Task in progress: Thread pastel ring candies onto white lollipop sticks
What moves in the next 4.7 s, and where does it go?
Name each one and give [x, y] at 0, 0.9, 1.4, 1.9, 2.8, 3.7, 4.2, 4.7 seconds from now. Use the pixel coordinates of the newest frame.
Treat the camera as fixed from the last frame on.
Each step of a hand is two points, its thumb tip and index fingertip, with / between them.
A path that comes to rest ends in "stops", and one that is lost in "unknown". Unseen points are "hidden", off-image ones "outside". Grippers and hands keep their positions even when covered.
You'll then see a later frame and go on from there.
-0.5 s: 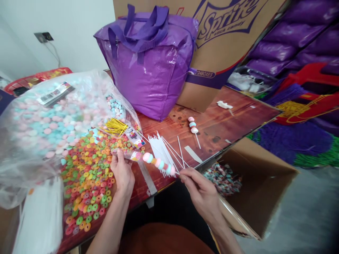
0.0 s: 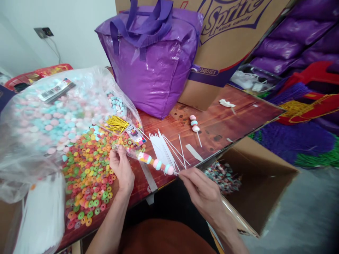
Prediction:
pastel candy skewer: [157, 164] [146, 158] [133, 154] [101, 155] [66, 155] [75, 156] [90, 150] [117, 150]
clear printed candy wrapper: [130, 152] [142, 154] [134, 151] [113, 153] [90, 152] [95, 151] [105, 145] [128, 145]
gold twist tie: hidden hidden hidden hidden hidden hidden [110, 160] [124, 160]
left hand: [121, 146]/[124, 154] [147, 152]/[147, 152] [141, 155]/[147, 156] [116, 159]/[125, 158] [90, 164]/[98, 168] [94, 163]/[103, 167] [105, 160]/[106, 161] [121, 159]/[123, 163]
right hand: [183, 176]/[177, 178] [160, 172]/[158, 179] [151, 173]/[154, 184] [127, 172]/[129, 177] [119, 127]/[118, 129] [117, 124]/[113, 121] [111, 160]/[113, 160] [125, 161]/[128, 165]

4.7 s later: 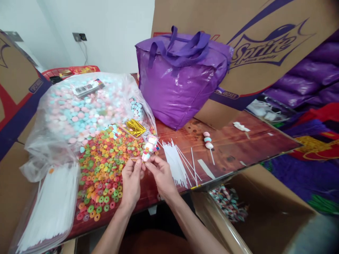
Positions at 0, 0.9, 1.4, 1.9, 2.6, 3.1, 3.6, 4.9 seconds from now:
pastel candy skewer: [148, 150] [154, 153] [157, 151] [178, 168] [230, 185] [234, 177] [273, 191] hidden
clear printed candy wrapper: [149, 147] [155, 150] [157, 149] [177, 169] [230, 183] [232, 174] [273, 188] hidden
clear printed candy wrapper: hidden hidden hidden hidden hidden [155, 141] [173, 144] [182, 166]
gold twist tie: [144, 162] [153, 164] [156, 165] [186, 178] [230, 198] [244, 192] [274, 206] hidden
left hand: [143, 159]/[142, 164] [155, 166]/[152, 165] [159, 167]/[154, 166] [173, 170]/[175, 177] [208, 179]/[208, 179] [154, 139]/[152, 139] [178, 146]/[173, 143] [186, 164]/[175, 162]
right hand: [145, 163]/[146, 167] [157, 165]/[155, 169] [161, 169]/[154, 170] [186, 173]/[182, 176] [233, 208]/[229, 207] [259, 190]/[243, 189] [275, 207]/[264, 207] [197, 167]/[198, 180]

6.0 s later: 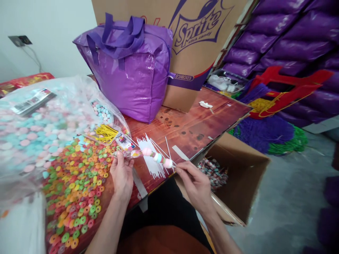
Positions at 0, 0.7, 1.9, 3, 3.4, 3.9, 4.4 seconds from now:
pastel candy skewer: [158, 158] [145, 167] [140, 164] [137, 167] [130, 162] [129, 162] [117, 161]
clear printed candy wrapper: [129, 153] [127, 159] [132, 156] [131, 161] [127, 159] [127, 160] [115, 160]
left hand: [121, 149]/[122, 153] [123, 155]/[125, 155] [137, 157]/[138, 156] [132, 157]/[133, 157] [129, 156]/[130, 156] [133, 163]/[136, 160] [125, 164]/[130, 163]
right hand: [178, 168]/[175, 172] [164, 175]/[162, 180] [152, 175]/[152, 185] [149, 178]/[144, 180] [147, 178]/[144, 184] [139, 177]/[140, 188] [131, 175]/[136, 187]

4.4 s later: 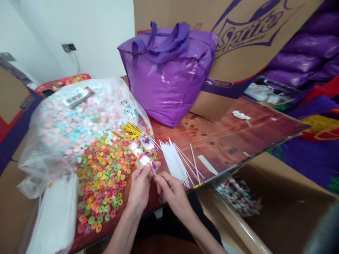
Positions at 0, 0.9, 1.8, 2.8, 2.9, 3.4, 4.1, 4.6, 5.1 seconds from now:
pastel candy skewer: [143, 159] [118, 153] [100, 160] [104, 156] [105, 156] [104, 157] [108, 153] [120, 149] [129, 152]
clear printed candy wrapper: [142, 157] [116, 152] [98, 159] [103, 153] [104, 153] [103, 153] [107, 150] [120, 146] [129, 149]
gold twist tie: hidden hidden hidden hidden hidden hidden [127, 126] [124, 161] [127, 168]
left hand: [153, 162]/[156, 163] [124, 157]/[127, 156] [109, 167]/[116, 166] [105, 166]/[109, 170] [105, 167]/[110, 170] [105, 167]/[105, 169] [108, 164]/[109, 166] [120, 161]/[119, 165] [124, 165]/[126, 168]
right hand: [157, 175]/[160, 189] [131, 176]/[136, 189] [113, 171]/[121, 185] [127, 134]/[128, 135] [127, 134]/[127, 135] [127, 134]/[127, 135] [125, 129]/[125, 122] [126, 161]/[126, 163] [130, 166]/[134, 170]

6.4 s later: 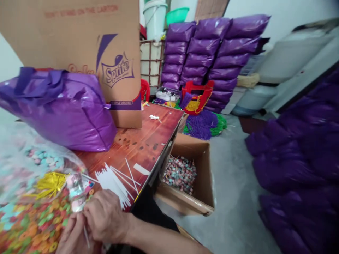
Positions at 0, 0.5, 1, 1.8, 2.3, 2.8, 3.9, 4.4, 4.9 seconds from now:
pastel candy skewer: [76, 194] [128, 170] [129, 171] hidden hidden hidden hidden hidden hidden
clear printed candy wrapper: [76, 191] [129, 169] [127, 169] hidden hidden hidden hidden hidden hidden
bunch of white lollipop sticks: [113, 185] [113, 185] [113, 185] [113, 185] [102, 179] hidden [95, 172] [79, 174] [79, 173]
clear tray of gold twist ties: [50, 184] [50, 184] [50, 184] [50, 184] [50, 184] [50, 184] [50, 184] [40, 200] [73, 252]
stack of printed candy wrappers: [85, 183] [85, 183] [85, 183] [85, 183] [85, 183] [85, 183] [85, 183] [85, 183] [73, 183]
right hand: [84, 215]/[87, 215] [129, 176]/[129, 180] [140, 194]/[142, 201] [135, 187]/[138, 179] [109, 185]/[110, 176] unknown

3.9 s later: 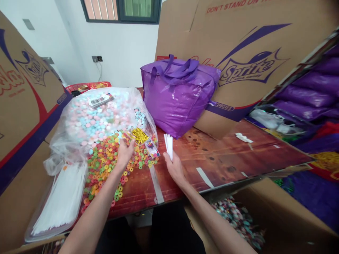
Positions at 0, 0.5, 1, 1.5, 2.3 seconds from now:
bunch of white lollipop sticks: [169, 147] [153, 140] [153, 139] [152, 138] [181, 176]
clear tray of gold twist ties: [140, 136] [134, 138] [139, 181] [160, 185] [175, 183]
stack of printed candy wrappers: [152, 148] [152, 148] [148, 143] [149, 146] [180, 193]
left hand: [134, 140]/[128, 140] [128, 143]/[125, 140] [132, 187]/[129, 180] [150, 187]/[149, 181] [176, 191]/[168, 182]
right hand: [165, 153]/[165, 157] [151, 151]/[155, 148] [149, 147]/[155, 148] [148, 150]/[150, 147] [183, 191]/[184, 182]

